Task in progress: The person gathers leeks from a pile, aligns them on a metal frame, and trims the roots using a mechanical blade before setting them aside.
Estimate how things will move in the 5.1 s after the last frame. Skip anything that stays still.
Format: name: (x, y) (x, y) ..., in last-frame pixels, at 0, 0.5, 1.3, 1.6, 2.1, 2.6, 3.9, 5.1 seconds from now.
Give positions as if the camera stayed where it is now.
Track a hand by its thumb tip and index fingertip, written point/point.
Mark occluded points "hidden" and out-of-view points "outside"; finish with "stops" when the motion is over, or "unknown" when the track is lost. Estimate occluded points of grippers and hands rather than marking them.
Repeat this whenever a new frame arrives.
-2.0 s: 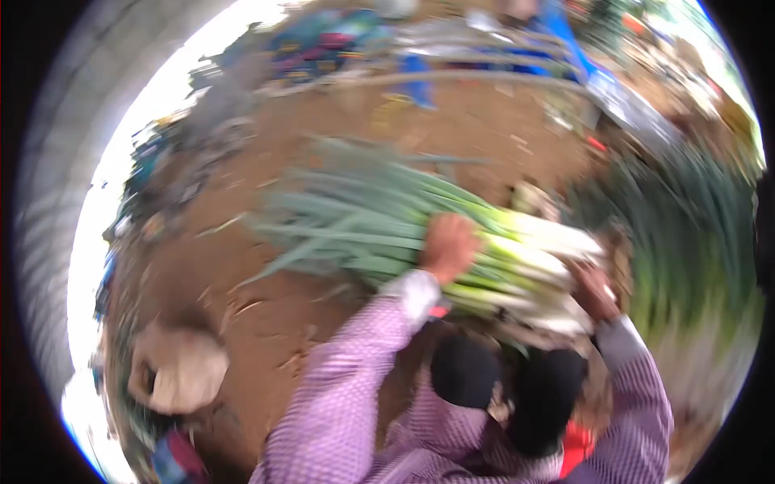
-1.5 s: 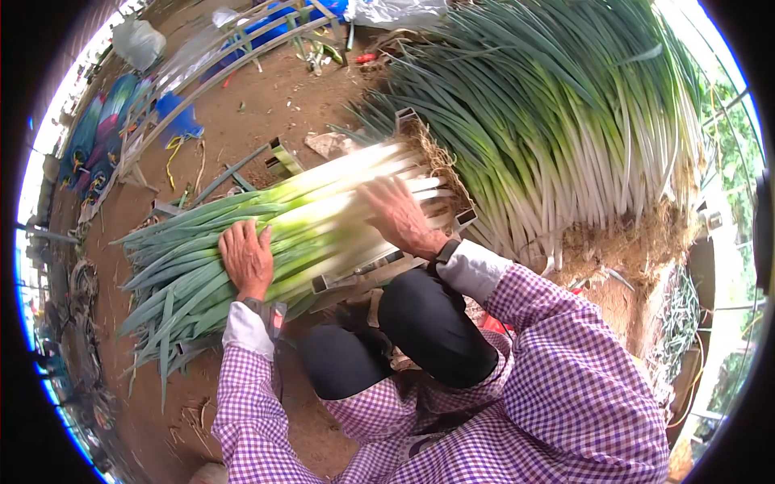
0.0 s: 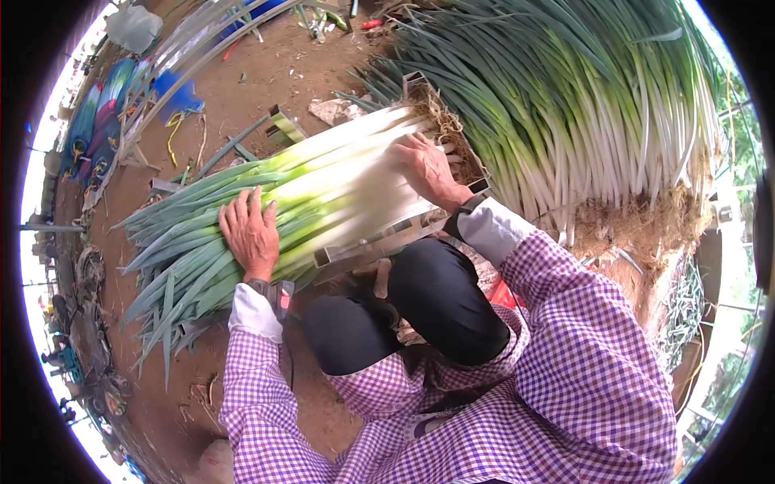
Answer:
small bunch of leeks: hidden hidden hidden hidden hidden hidden (499, 130) (517, 144)
left hand: (272, 204)/(256, 187) (272, 205)/(257, 189) (271, 200)/(257, 187) (272, 204)/(258, 192) (273, 202)/(257, 190) (272, 201)/(257, 188) (270, 201)/(256, 186) (540, 240)/(532, 234)
right hand: (392, 167)/(388, 155) (394, 174)/(382, 151) (362, 165)/(362, 137) (366, 167)/(363, 139) (411, 184)/(411, 149) (550, 218)/(552, 208) (512, 178)/(526, 169) (536, 219)/(539, 228)

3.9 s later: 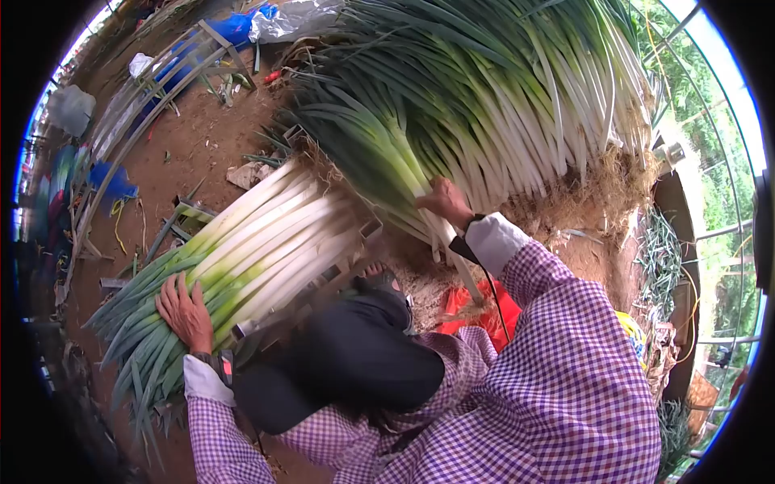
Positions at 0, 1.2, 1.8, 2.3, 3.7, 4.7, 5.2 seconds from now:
small bunch of leeks: (394, 157) (400, 172) (401, 185) (416, 196) (423, 186) (176, 243) (176, 242)
left hand: (193, 285)/(179, 274) (455, 261)/(446, 257) (455, 272)/(454, 259) (446, 245)/(451, 240) (442, 191)/(410, 146) (126, 271)/(133, 261) (128, 272)/(141, 266)
right hand: (417, 202)/(432, 188) (441, 243)/(450, 249) (442, 265)/(448, 258) (467, 306)/(473, 300) (559, 313)/(563, 301) (257, 185)/(251, 180) (279, 177)/(272, 170)

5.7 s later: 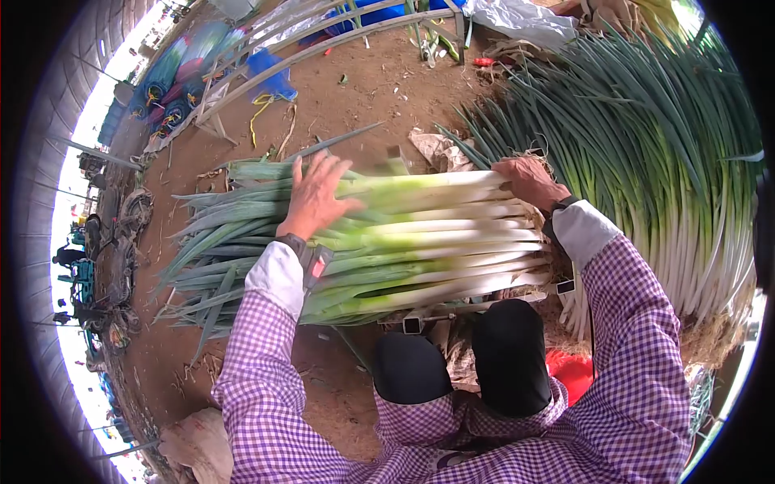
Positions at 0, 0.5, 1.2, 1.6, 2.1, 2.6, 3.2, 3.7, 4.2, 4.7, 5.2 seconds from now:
small bunch of leeks: (367, 190) (368, 191) (371, 192) (358, 196) (350, 197) (362, 194) (371, 196) (395, 193) (395, 192) (395, 192) (398, 187)
left hand: (360, 206)/(347, 161) (357, 207)/(342, 171) (340, 209)/(333, 186) (328, 203)/(309, 189) (264, 212)/(257, 213) (266, 200)/(260, 187) (328, 215)/(320, 205) (328, 204)/(317, 184) (327, 203)/(313, 185) (262, 212)/(253, 215) (260, 205)/(247, 189)
right hand: (503, 184)/(500, 176) (500, 186)/(496, 174) (502, 203)/(505, 194) (500, 200)/(504, 189) (500, 200)/(504, 189) (500, 200)/(503, 191) (500, 199)/(505, 193) (507, 194)/(509, 191) (463, 200)/(461, 193) (483, 197)/(473, 187) (478, 193)/(477, 190)

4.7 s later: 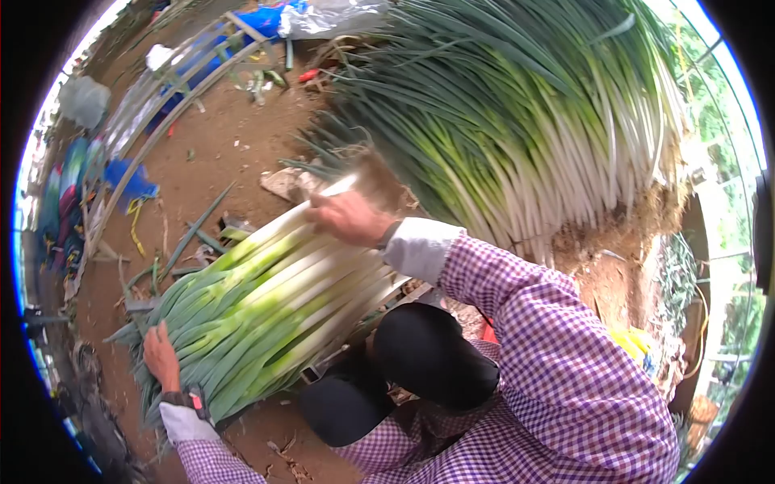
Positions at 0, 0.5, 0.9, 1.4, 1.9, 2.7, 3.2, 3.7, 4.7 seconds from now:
small bunch of leeks: (248, 255) (253, 247) (272, 253) hidden hidden hidden hidden hidden hidden
small bunch of leeks: hidden hidden hidden hidden hidden (598, 103) (633, 114) (633, 175) (503, 268)
left hand: (162, 325)/(158, 331) (160, 319)/(144, 309) (162, 315)/(151, 301) (229, 315)/(207, 295) (233, 318)/(209, 295) (230, 318)/(209, 298) (229, 317)/(209, 296) (303, 283)/(283, 250) (528, 279)/(516, 271)
right hand: (321, 222)/(308, 217) (319, 218)/(317, 215) (336, 232)/(333, 222) (556, 236)/(558, 224) (648, 154)/(660, 151) (614, 170)/(612, 166) (636, 162)/(641, 170) (611, 260)/(605, 258) (509, 296)/(507, 283)

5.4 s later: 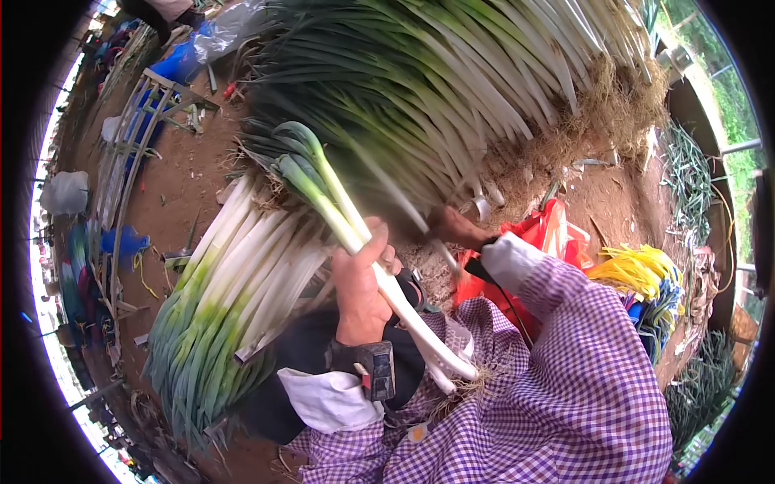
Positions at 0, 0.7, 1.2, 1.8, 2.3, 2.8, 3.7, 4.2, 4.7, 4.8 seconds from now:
small bunch of leeks: (346, 225) (362, 233) (382, 255) (380, 267) (380, 259) (372, 262) (138, 382) (215, 361) (216, 368) (215, 370)
left hand: (383, 227)/(374, 221) (391, 235)/(386, 224) (383, 221)/(388, 209) (382, 231)/(388, 216) (412, 253)/(397, 224) (344, 223)/(376, 194) (87, 428)/(84, 407) (159, 401)/(163, 387) (166, 410)/(172, 399) (167, 406)/(180, 411)
right hand: (430, 235)/(430, 225) (439, 294)/(431, 281) (439, 319)/(428, 294) (450, 347)/(438, 310) (445, 362)/(436, 355) (518, 410)/(510, 378) (238, 326)/(225, 298) (274, 255)/(255, 257) (280, 266)/(259, 261) (278, 268)/(256, 262)

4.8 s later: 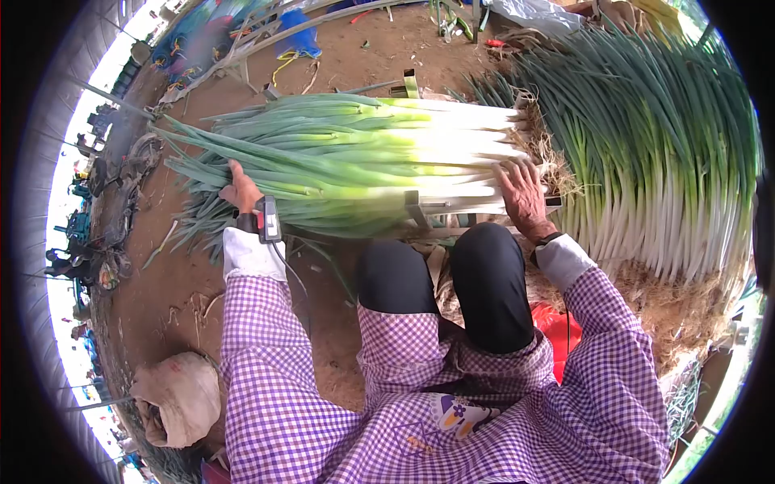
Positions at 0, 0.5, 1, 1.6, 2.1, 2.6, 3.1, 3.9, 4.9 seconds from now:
small bunch of leeks: (349, 183) (350, 184) (373, 188) (388, 188) (377, 186) (374, 180) (370, 175) (371, 179) (379, 179)
left hand: (234, 155)/(230, 173) (345, 210)/(340, 192) (358, 209)/(359, 200) (361, 212)/(364, 199) (351, 190)/(349, 161) (347, 187)/(345, 166) (344, 179)/(340, 149) (358, 151)/(349, 142) (363, 152)/(356, 144)
right hand: (505, 184)/(497, 163) (506, 198)/(493, 175) (502, 201)/(494, 188) (496, 207)/(488, 191) (508, 193)/(507, 184) (497, 182)/(506, 167) (503, 167)/(504, 151) (493, 163)/(490, 157) (478, 161)/(476, 152)

